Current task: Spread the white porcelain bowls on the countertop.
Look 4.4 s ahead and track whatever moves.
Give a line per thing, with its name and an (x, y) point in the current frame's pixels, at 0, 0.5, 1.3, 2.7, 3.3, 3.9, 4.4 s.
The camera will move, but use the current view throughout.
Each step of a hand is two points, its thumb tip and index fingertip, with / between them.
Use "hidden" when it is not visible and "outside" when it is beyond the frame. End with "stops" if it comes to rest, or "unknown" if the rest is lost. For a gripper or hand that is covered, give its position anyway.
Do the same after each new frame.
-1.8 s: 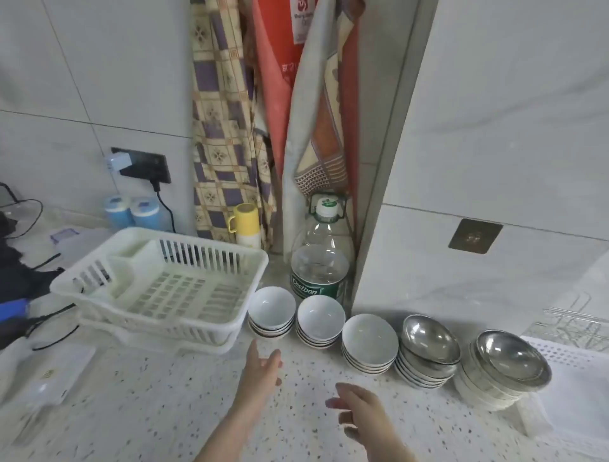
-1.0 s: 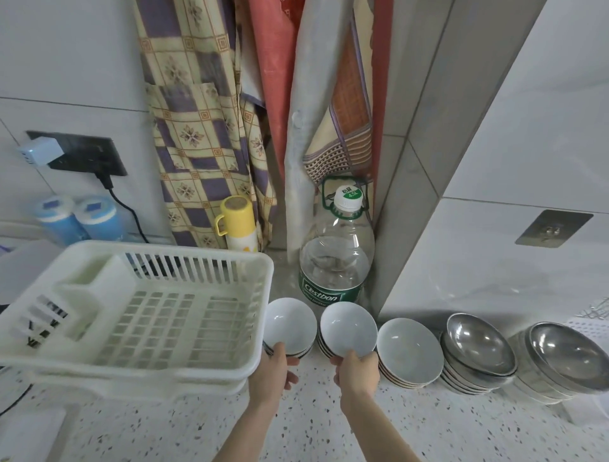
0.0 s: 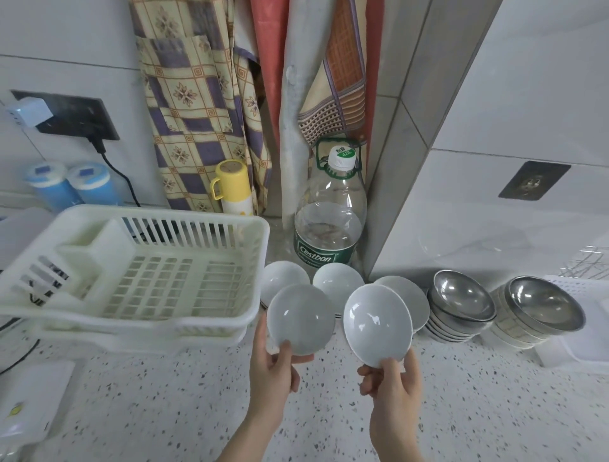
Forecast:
white porcelain bowl: (301, 319) (280, 362) (278, 349) stops
white porcelain bowl: (378, 325) (350, 359) (340, 352) stops
white porcelain bowl: (283, 283) (283, 283) (283, 283) (283, 283) (284, 284) (285, 279) (301, 302)
white porcelain bowl: (338, 285) (338, 285) (338, 285) (338, 285) (339, 286) (352, 282) (385, 312)
left hand: (287, 339)/(269, 303) (264, 385)/(253, 350) (267, 365)/(253, 340) (289, 309)/(256, 301) (281, 309)/(278, 293) (285, 310)/(287, 302) (298, 330)/(283, 298)
right hand: (381, 364)/(381, 336) (364, 393)/(359, 367) (353, 384)/(357, 353) (348, 312)/(344, 323) (346, 313)/(348, 304) (361, 315)/(370, 286) (397, 350)/(397, 316)

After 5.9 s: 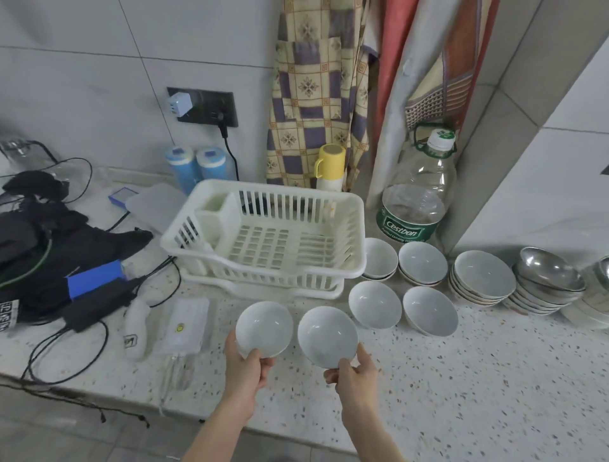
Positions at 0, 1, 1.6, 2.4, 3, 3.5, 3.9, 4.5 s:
white porcelain bowl: (265, 330) (257, 314) stops
white porcelain bowl: (327, 336) (315, 326) stops
left hand: (257, 356)/(248, 323) (247, 337)/(241, 307) (249, 339)/(244, 308) (255, 330)/(250, 317) (380, 286)/(383, 288) (369, 268)/(366, 265) (365, 271)/(363, 252) (368, 269)/(369, 260)
right hand: (344, 366)/(348, 333) (326, 356)/(334, 329) (327, 351)/(336, 328) (349, 355)/(346, 355) (465, 299)/(457, 301) (435, 276)/(428, 283) (429, 284)/(426, 279) (442, 270)/(442, 259)

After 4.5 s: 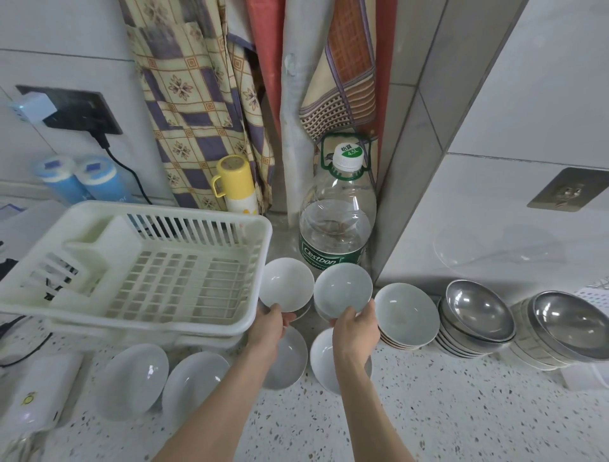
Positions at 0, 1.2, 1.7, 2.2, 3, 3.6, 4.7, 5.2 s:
white porcelain bowl: (286, 284) (259, 446) (263, 450) (259, 442) (260, 435) stops
white porcelain bowl: (343, 291) (365, 429) (352, 454) (346, 455) (344, 445) (340, 444) (337, 444) (334, 449)
left hand: (276, 310)/(277, 299) outside/(231, 423) outside/(239, 427) outside/(232, 421) (245, 461)/(232, 418) outside/(236, 420) outside/(234, 421) outside/(234, 419)
right hand: (357, 313)/(361, 296) outside outside outside outside/(361, 457) outside/(357, 456) outside/(352, 458) outside

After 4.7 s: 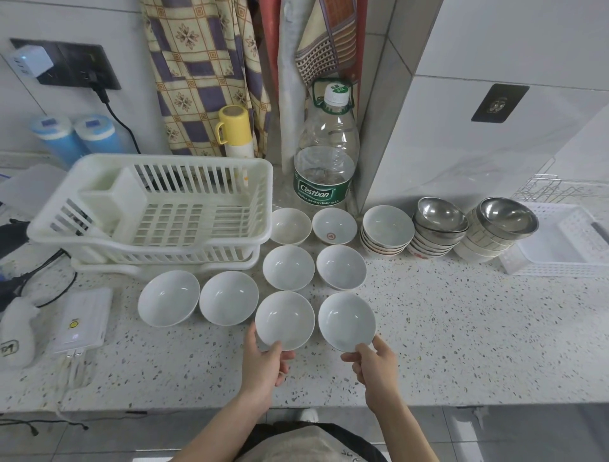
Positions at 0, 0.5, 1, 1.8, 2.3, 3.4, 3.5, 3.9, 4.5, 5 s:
white porcelain bowl: (388, 226) (388, 226) (388, 226) (388, 226) (389, 225) (372, 215) (360, 215) (342, 223) (336, 230) (338, 245)
white porcelain bowl: hidden hidden hidden hidden hidden (391, 229) (391, 229) (389, 228) (391, 226) (413, 256)
left hand: (279, 345)/(262, 316) (278, 339)/(263, 313) (264, 351)/(260, 338) (360, 273)/(364, 275) (372, 230)/(358, 224) (349, 233)/(351, 215) (342, 236)/(341, 221) (331, 244)/(322, 232) (329, 251)/(317, 239) (331, 267)/(317, 254)
right hand: (360, 353)/(359, 328) (356, 350)/(356, 330) (354, 345)/(352, 345) (417, 287)/(410, 285) (417, 266)/(410, 267) (412, 240)/(407, 243) (407, 238)/(402, 242) (400, 248)/(395, 248) (402, 240)/(398, 238) (427, 277)/(422, 254)

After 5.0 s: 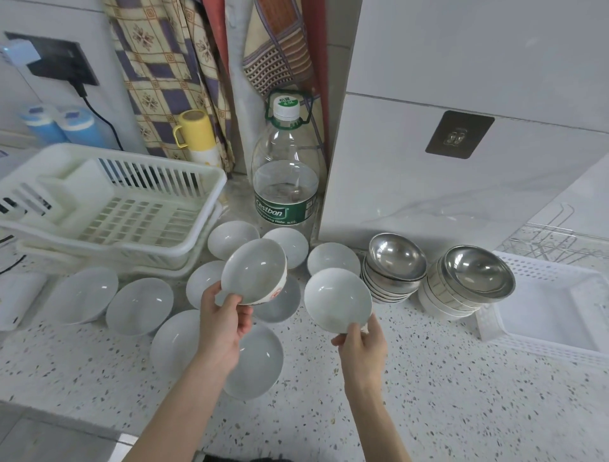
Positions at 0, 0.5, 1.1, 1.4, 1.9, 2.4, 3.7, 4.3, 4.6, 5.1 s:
white porcelain bowl: (254, 271) (254, 296) (247, 307) (255, 324) (306, 375) (317, 399) (313, 390) stops
white porcelain bowl: (338, 300) (332, 329) (328, 321) stops
left hand: (241, 295)/(230, 277) (236, 322)/(230, 302) (228, 331)/(224, 309) (228, 344)/(229, 319) (273, 378)/(282, 350) (305, 441)/(301, 364) (300, 301)/(291, 281) (322, 268)/(314, 256) (313, 271)/(313, 255) (315, 262)/(317, 248)
right hand: (355, 328)/(357, 299) (346, 357)/(344, 330) (339, 345)/(346, 323) (334, 347)/(348, 341) (328, 399)/(321, 399) (343, 427)/(336, 422) (383, 369)/(380, 367) (430, 277)/(427, 280) (422, 274)/(428, 287) (426, 270)/(423, 277)

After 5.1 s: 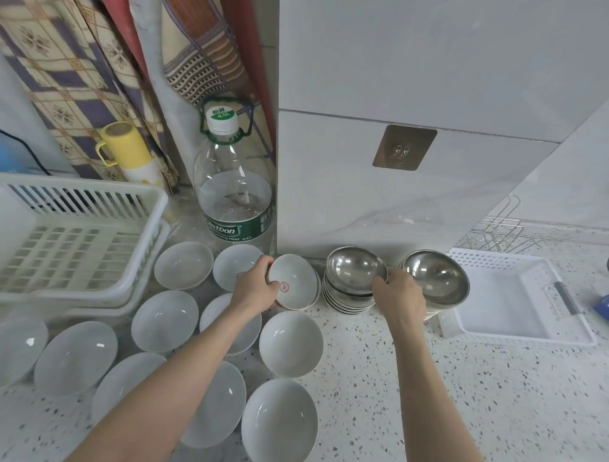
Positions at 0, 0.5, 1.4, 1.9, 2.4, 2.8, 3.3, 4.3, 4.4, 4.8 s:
white bowl with red emblem: (292, 281) (278, 279) (242, 350) (266, 356) (293, 360) (312, 374) (365, 404) (360, 430) (360, 430) (357, 424)
small stainless steel bowl: (357, 271) (359, 257) (365, 376) (361, 363) (357, 354) (358, 351) (368, 364) stops
left hand: (274, 282)/(275, 266) (250, 290)/(254, 269) (211, 380)/(218, 349) (237, 383)/(237, 350) (273, 392)/(268, 363) (295, 406)/(284, 373) (333, 425)/(333, 387) outside/(332, 400) outside/(329, 397) outside/(322, 389)
right hand: (385, 281)/(383, 289) (386, 254)/(386, 265) (383, 420)/(394, 393) (381, 394)/(391, 374) (378, 382)/(383, 359) (371, 382)/(382, 348) (408, 396)/(393, 401) (389, 439)/(381, 441) stops

